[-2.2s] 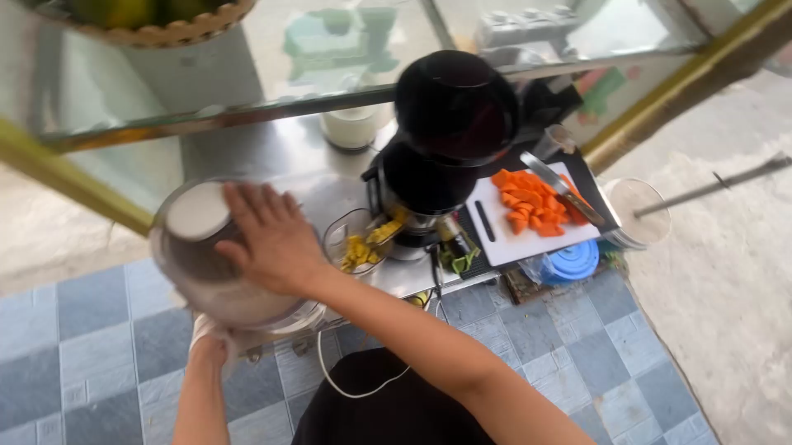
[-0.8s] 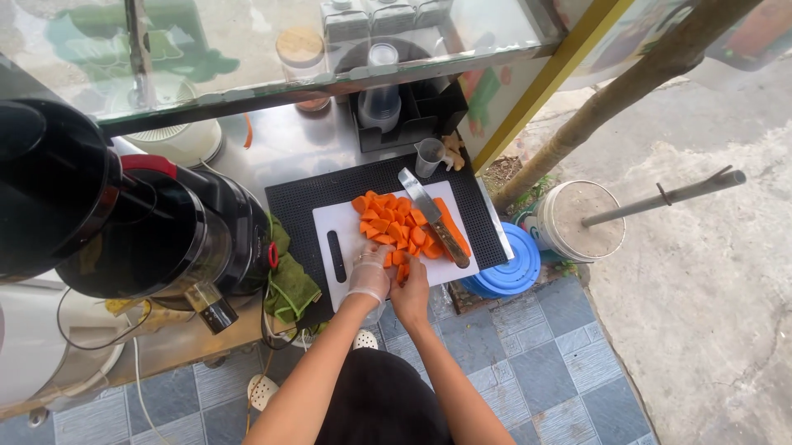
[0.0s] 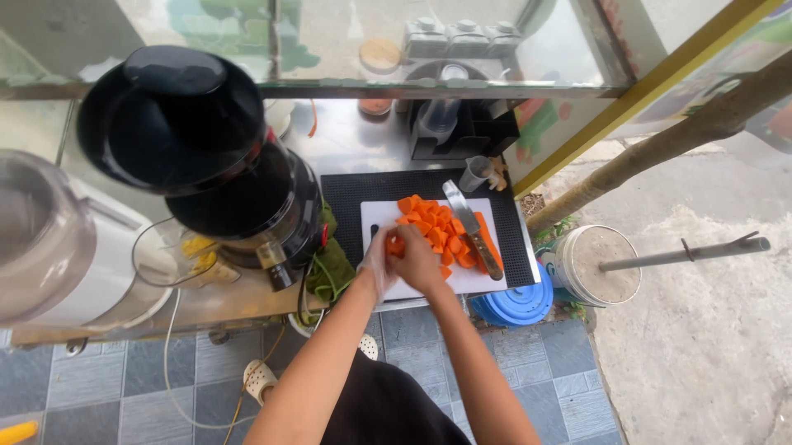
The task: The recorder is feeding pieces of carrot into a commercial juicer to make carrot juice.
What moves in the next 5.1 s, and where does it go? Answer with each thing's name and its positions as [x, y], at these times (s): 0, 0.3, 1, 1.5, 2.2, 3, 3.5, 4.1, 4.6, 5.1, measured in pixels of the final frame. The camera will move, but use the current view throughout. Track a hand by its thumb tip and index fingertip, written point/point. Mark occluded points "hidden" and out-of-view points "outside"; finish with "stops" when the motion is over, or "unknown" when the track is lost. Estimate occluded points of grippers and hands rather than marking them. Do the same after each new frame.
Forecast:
handful of carrot pieces: [395, 246] [388, 249] [15, 226] outside outside outside outside outside [5, 195] hidden
left hand: [390, 225]/[402, 231] [383, 227]/[392, 231] outside/[21, 171] outside outside outside outside outside outside outside
right hand: [390, 257]/[392, 236] [405, 241]/[401, 227] [76, 185]/[63, 173] outside outside outside outside outside outside outside

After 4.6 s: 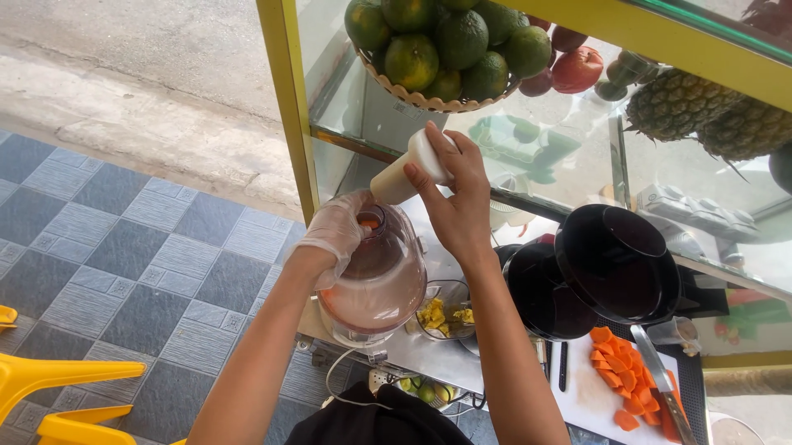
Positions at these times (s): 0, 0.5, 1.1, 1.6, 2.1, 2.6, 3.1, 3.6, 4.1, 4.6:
white juicer pusher: [411, 168] [356, 202] [353, 202] [353, 204] [357, 198] stops
single carrot chunk: [576, 284] [576, 284] [576, 284] [576, 284] [576, 284] [576, 284] [576, 284] [529, 268] hidden hidden
handful of carrot pieces: hidden hidden hidden hidden hidden hidden hidden [583, 346] [583, 346] [576, 367]
left hand: [369, 227]/[380, 197] [321, 186]/[349, 187] [312, 185]/[340, 176] [301, 180]/[329, 170] [304, 180]/[327, 165] [377, 219]/[362, 190] [584, 317]/[597, 290] [526, 272]/[527, 263] [534, 323]/[545, 320] [543, 356]/[557, 344]
right hand: [408, 167]/[427, 124] [341, 227]/[342, 186] [338, 226]/[339, 188] [339, 222]/[341, 186] [341, 218]/[346, 183] [402, 251]/[412, 214] [618, 352]/[621, 339] [586, 382]/[611, 382] [577, 380]/[594, 369] [565, 371]/[582, 369]

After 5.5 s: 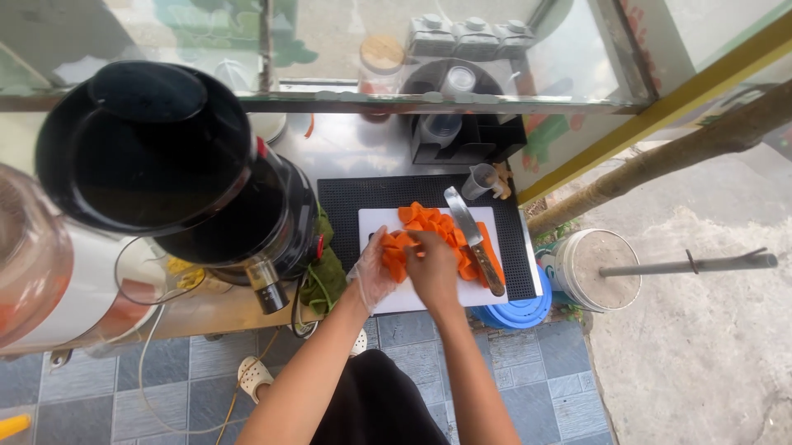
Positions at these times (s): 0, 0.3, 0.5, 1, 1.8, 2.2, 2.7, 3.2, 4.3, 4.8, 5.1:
handful of carrot pieces: [395, 255] [391, 258] [292, 295] outside outside outside outside outside outside outside outside
left hand: [382, 227]/[400, 232] [388, 214]/[413, 223] [301, 216]/[339, 229] outside outside outside outside outside outside outside outside
right hand: [404, 250]/[406, 230] [410, 245]/[406, 227] [322, 264]/[317, 233] outside outside outside outside outside outside outside outside

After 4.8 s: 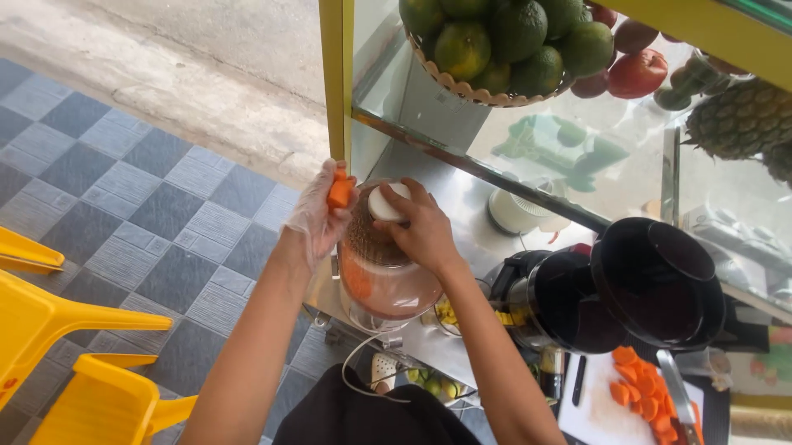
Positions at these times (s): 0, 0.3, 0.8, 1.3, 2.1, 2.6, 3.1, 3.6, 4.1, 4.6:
white juicer pusher: [389, 201] [389, 203] [389, 206] [392, 192] [388, 205] [436, 151] [439, 166] [391, 191] [385, 199] [383, 201]
handful of carrot pieces: [339, 189] [334, 189] [329, 185] [333, 180] [327, 187] [374, 186] [387, 215] [339, 203] [337, 190] [336, 185]
left hand: [324, 161]/[343, 169] [336, 169]/[336, 162] [338, 174]/[334, 162] [339, 169]/[336, 156] [316, 164]/[328, 161] [389, 193]/[388, 175] [394, 215]/[402, 191] [347, 189]/[342, 178] [332, 174]/[338, 172] [334, 170]/[338, 168]
right hand: [377, 218]/[382, 179] [377, 220]/[382, 182] [374, 229]/[380, 196] [377, 212]/[386, 175] [377, 227]/[383, 194] [425, 166]/[453, 120] [432, 175]/[454, 137] [383, 216]/[389, 165] [373, 221]/[378, 184] [374, 222]/[377, 186]

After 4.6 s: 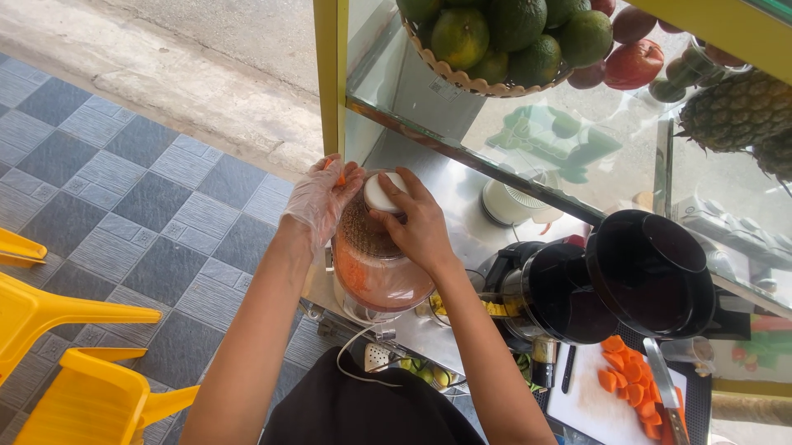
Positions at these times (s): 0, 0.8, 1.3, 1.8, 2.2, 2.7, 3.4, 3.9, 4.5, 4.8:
white juicer pusher: [385, 192] [412, 187] [412, 187] [412, 187] [412, 187] [412, 187] [389, 180] [435, 125] [415, 152] [393, 163]
handful of carrot pieces: [337, 176] [497, 248] hidden hidden hidden hidden hidden hidden hidden hidden
handful of carrot pieces: hidden hidden [608, 358] [591, 352] [592, 350] [738, 369] [344, 191] [381, 185] [365, 173] [325, 183]
left hand: [335, 161]/[338, 158] [508, 255]/[510, 244] [559, 323]/[570, 317] [553, 337]/[568, 333] [565, 354]/[570, 344] [735, 351]/[712, 338] [354, 178]/[347, 160] [392, 186]/[390, 162] [385, 191]/[379, 163] [333, 161]/[338, 167]
right hand: [376, 213]/[380, 177] [546, 294]/[558, 265] [610, 374]/[646, 374] [574, 362]/[604, 358] [585, 365]/[599, 349] [715, 398]/[750, 360] [379, 196]/[393, 149] [425, 137]/[455, 85] [415, 154]/[436, 115] [384, 180]/[398, 131]

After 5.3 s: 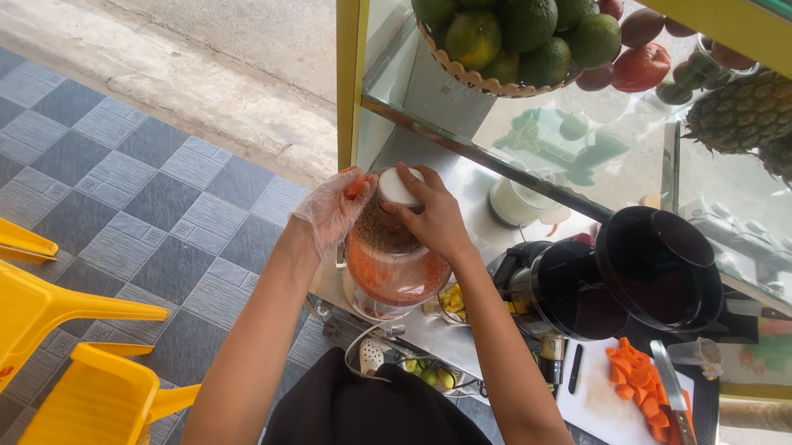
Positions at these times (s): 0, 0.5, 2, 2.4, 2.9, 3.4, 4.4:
white juicer pusher: [401, 187] [398, 189] [395, 193] [389, 191] [418, 151] [429, 155] [396, 178]
handful of carrot pieces: [356, 187] [352, 177] [351, 180] [452, 173] [349, 150] hidden hidden
left hand: [354, 172]/[359, 174] [354, 166]/[353, 162] [359, 167]/[361, 166] [455, 175]/[464, 150] [372, 157]/[356, 132] [331, 180]/[340, 183] [362, 203]/[357, 160]
right hand: [389, 208]/[401, 165] [388, 210]/[399, 169] [384, 216]/[395, 177] [409, 202]/[411, 183] [405, 162]/[427, 116] [426, 160]/[450, 119] [382, 199]/[395, 161]

